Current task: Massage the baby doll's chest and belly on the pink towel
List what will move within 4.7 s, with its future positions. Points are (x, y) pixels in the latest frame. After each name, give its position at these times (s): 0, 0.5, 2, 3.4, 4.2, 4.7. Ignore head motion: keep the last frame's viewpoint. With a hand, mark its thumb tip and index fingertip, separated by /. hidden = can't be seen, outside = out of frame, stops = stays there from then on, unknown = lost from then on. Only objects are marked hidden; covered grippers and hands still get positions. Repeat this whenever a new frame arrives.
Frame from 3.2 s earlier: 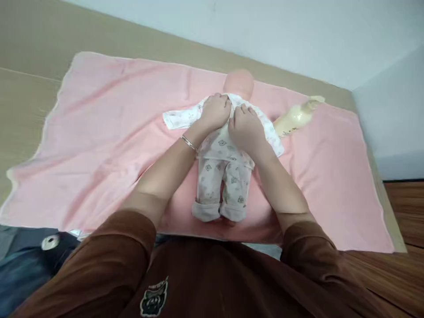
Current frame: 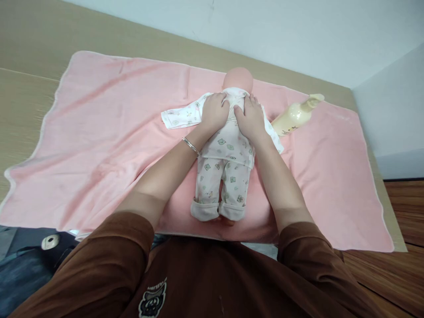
left hand: (224, 101)/(231, 97) (223, 102)/(230, 96) (233, 114)/(233, 115) (229, 115)/(233, 113) (227, 104)/(231, 106) (230, 103)/(230, 102)
right hand: (233, 106)/(242, 95) (233, 106)/(241, 95) (243, 105)/(247, 102) (242, 104)/(240, 95) (229, 116)/(236, 100) (233, 108)/(242, 95)

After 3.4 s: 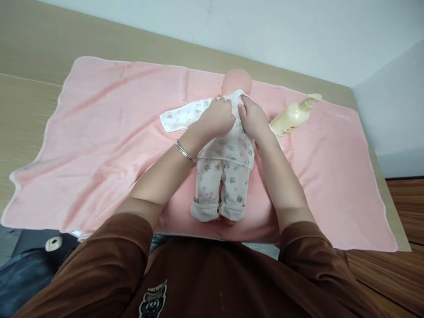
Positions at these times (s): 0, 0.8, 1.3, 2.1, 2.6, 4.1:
left hand: (228, 116)/(232, 113) (225, 105)/(230, 107) (229, 104)/(229, 103) (222, 100)/(229, 105) (228, 114)/(227, 118) (228, 105)/(230, 107)
right hand: (241, 105)/(239, 96) (228, 117)/(235, 101) (232, 109)/(241, 96) (225, 121)/(229, 102) (236, 106)/(235, 99) (232, 115)/(232, 111)

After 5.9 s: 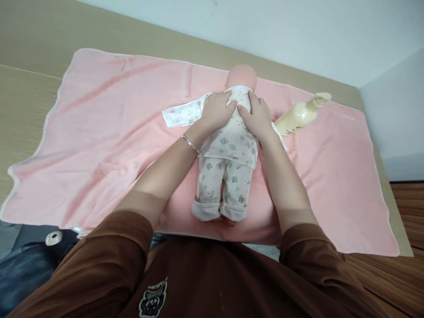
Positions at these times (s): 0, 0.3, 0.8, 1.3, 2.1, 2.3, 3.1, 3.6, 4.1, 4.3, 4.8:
left hand: (234, 101)/(234, 99) (234, 101)/(232, 97) (234, 101)/(235, 101) (237, 103)/(237, 106) (229, 107)/(233, 113) (230, 100)/(231, 103) (230, 108)/(233, 108) (230, 100)/(235, 97) (232, 100)/(233, 95) stops
right hand: (237, 104)/(246, 92) (238, 107)/(245, 91) (236, 106)/(244, 93) (237, 104)/(242, 94) (237, 109)/(247, 100) (233, 111)/(235, 98) (237, 112)/(238, 97) (234, 116)/(236, 101) (234, 106)/(242, 93) (234, 110)/(241, 94) (237, 108)/(234, 97)

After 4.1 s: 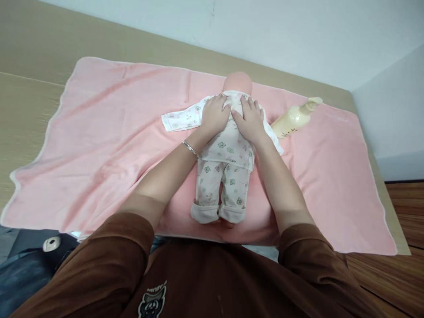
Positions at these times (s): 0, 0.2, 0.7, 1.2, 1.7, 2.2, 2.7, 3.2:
right hand: (231, 110)/(239, 98) (231, 114)/(238, 98) (234, 112)/(231, 101) (229, 113)/(226, 100) (233, 112)/(226, 97) (233, 115)/(228, 98) (274, 100)/(253, 77) (317, 66)/(301, 75)

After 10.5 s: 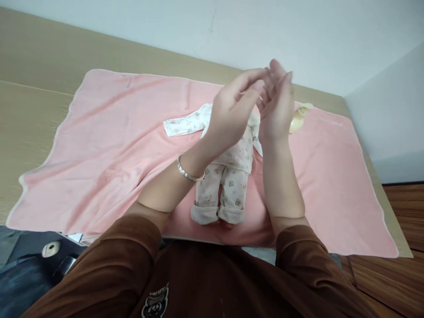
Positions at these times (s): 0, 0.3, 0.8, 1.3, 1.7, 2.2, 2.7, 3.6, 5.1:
left hand: (252, 88)/(267, 79) (223, 106)/(228, 104) (222, 109)/(226, 107) (222, 111)/(225, 106) (217, 111)/(223, 107) (216, 110)/(223, 107) (216, 110)/(224, 108) (214, 110)/(223, 107) (226, 111)/(228, 118)
right hand: (276, 73)/(262, 64) (229, 112)/(224, 104) (228, 115)/(222, 107) (231, 115)/(226, 107) (218, 135)/(219, 117) (222, 125)/(226, 108) (221, 128)/(226, 109) (226, 119)/(221, 111) (234, 123)/(236, 116)

